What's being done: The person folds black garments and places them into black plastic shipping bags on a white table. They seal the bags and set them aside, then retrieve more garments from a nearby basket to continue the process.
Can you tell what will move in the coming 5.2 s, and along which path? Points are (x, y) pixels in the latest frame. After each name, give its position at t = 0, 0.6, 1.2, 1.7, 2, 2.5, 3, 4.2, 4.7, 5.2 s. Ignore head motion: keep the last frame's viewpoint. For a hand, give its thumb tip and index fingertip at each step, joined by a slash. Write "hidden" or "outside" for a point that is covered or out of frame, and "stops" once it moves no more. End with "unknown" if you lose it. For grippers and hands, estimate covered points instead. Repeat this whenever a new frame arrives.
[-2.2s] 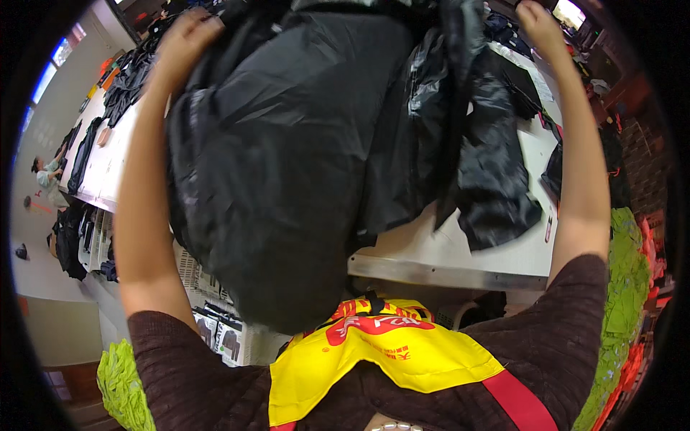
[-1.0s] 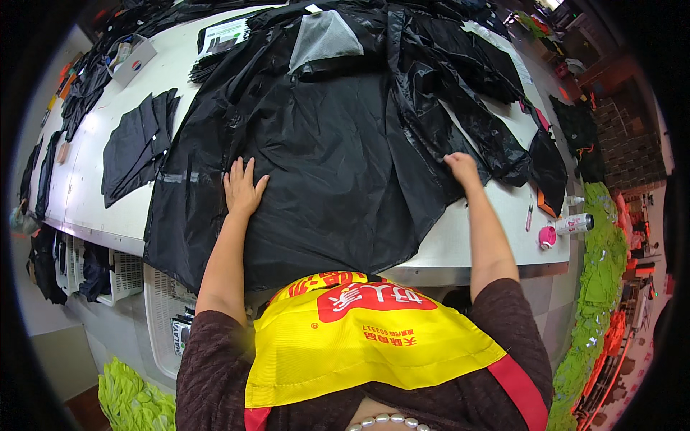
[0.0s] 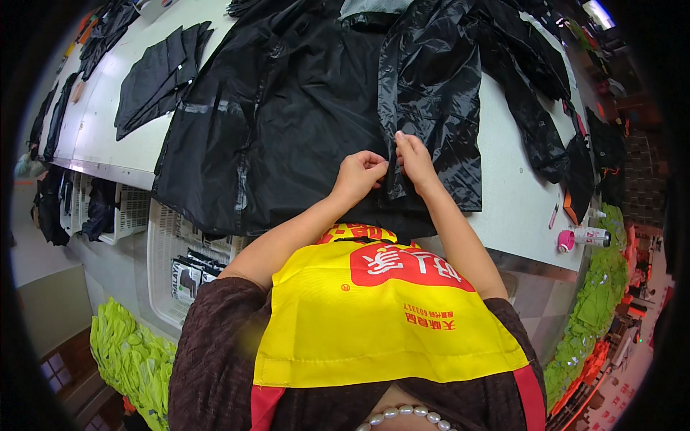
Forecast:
black rain jacket: (329, 102) (328, 108) (328, 100) (325, 106) (313, 105) (320, 99) (349, 82) (363, 98) (373, 101) (365, 110)
left hand: (388, 164)/(385, 163) (380, 156)/(381, 160) (391, 156)/(392, 160) (414, 134)/(409, 140) (403, 145)/(397, 151) (172, 170)/(157, 180) (204, 107)/(206, 79) (348, 177)/(356, 180) (404, 178)/(406, 186) (401, 160)/(410, 162)
right hand: (394, 137)/(395, 140) (417, 161)/(421, 139) (394, 172)/(396, 172) (400, 165)/(389, 171) (412, 156)/(407, 157) (514, 147)/(506, 139) (441, 162)/(432, 157) (407, 146)/(402, 140) (411, 152)/(411, 144) (432, 172)/(425, 166)

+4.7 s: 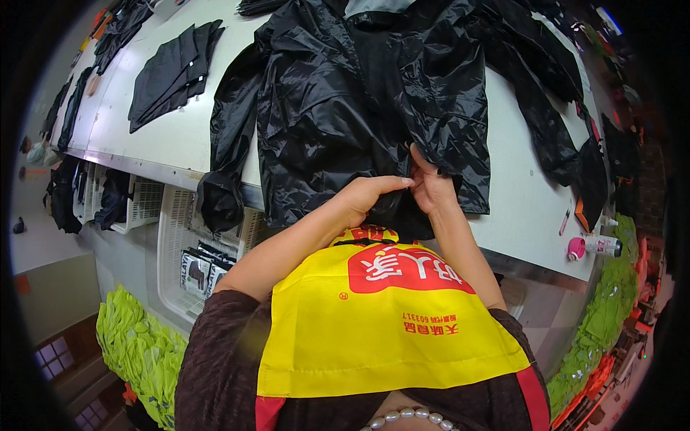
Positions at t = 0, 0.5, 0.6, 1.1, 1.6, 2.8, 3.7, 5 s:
black rain jacket: (375, 97) (366, 106) (364, 105) (354, 101) (358, 105) (386, 103) (362, 93) (394, 127)
left hand: (405, 175)/(408, 183) (401, 156)/(411, 159) (403, 155)/(413, 160) (407, 155)/(420, 165) (411, 168)/(419, 176) (413, 201)/(394, 211) (221, 131)/(215, 129) (234, 118)/(235, 124)
right hand: (414, 148)/(415, 141) (434, 169)/(428, 163) (436, 170)/(429, 165) (428, 177)/(433, 169) (433, 170)/(432, 166) (414, 122)/(417, 119) (512, 292)/(507, 284) (535, 144)/(543, 124)

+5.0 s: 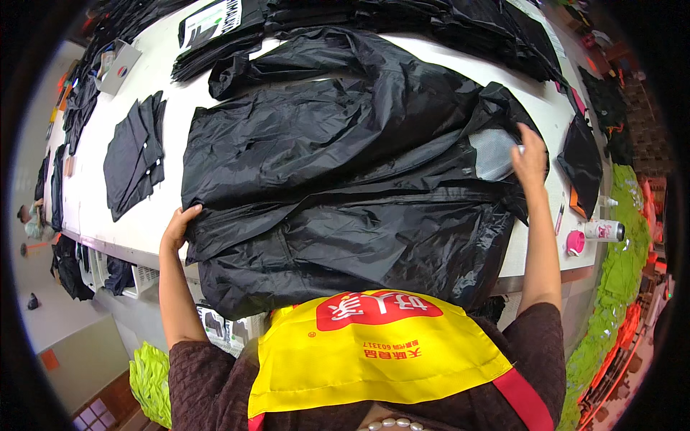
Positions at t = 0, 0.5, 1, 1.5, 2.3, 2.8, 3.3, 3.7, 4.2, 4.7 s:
black rain jacket: (350, 183) (318, 191) (314, 159) (315, 148) (301, 154) (313, 156) (329, 151) (338, 153) (349, 146) (350, 140)
left hand: (198, 205)/(203, 205) (204, 199)/(208, 210) (168, 84)/(179, 87) (227, 164)/(215, 152) (199, 186)/(198, 181) (200, 175)/(198, 184) (186, 184)/(183, 192) (178, 185)/(170, 186) (375, 175)/(375, 138) (382, 142)/(379, 136)
right hand: (515, 149)/(521, 125) (443, 166)/(450, 159) (457, 32)/(459, 31) (381, 179)/(379, 158) (275, 161)/(276, 159) (273, 166)/(276, 161) (376, 137)/(379, 138) (491, 121)/(497, 124) (500, 119)/(495, 101) (481, 139)/(478, 129)

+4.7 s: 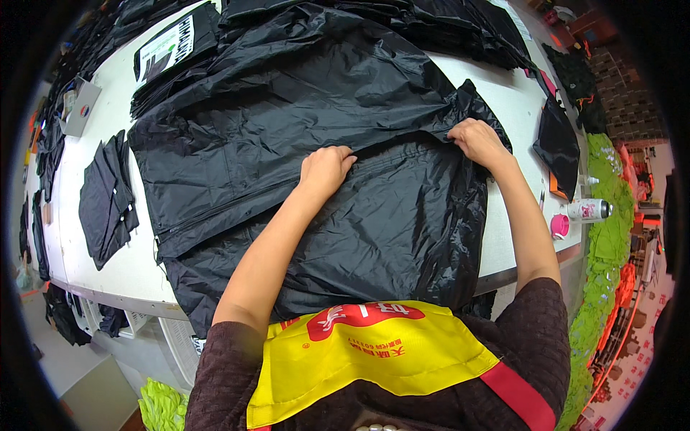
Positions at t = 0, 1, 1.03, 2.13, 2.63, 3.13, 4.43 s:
black rain jacket: (318, 162) (308, 171) (306, 172) (270, 174) (275, 183) (293, 169) (255, 216)
left hand: (351, 159)/(348, 153) (352, 152)/(343, 148) (353, 152)/(344, 147) (167, 223)/(168, 221) (170, 227)/(166, 225) (167, 227)/(161, 228) (245, 282)/(246, 255)
right hand: (454, 141)/(450, 131) (446, 123)/(451, 121) (446, 123)/(452, 121) (256, 184)/(260, 171) (256, 184)/(261, 175) (300, 185)/(298, 170) (530, 211)/(527, 191)

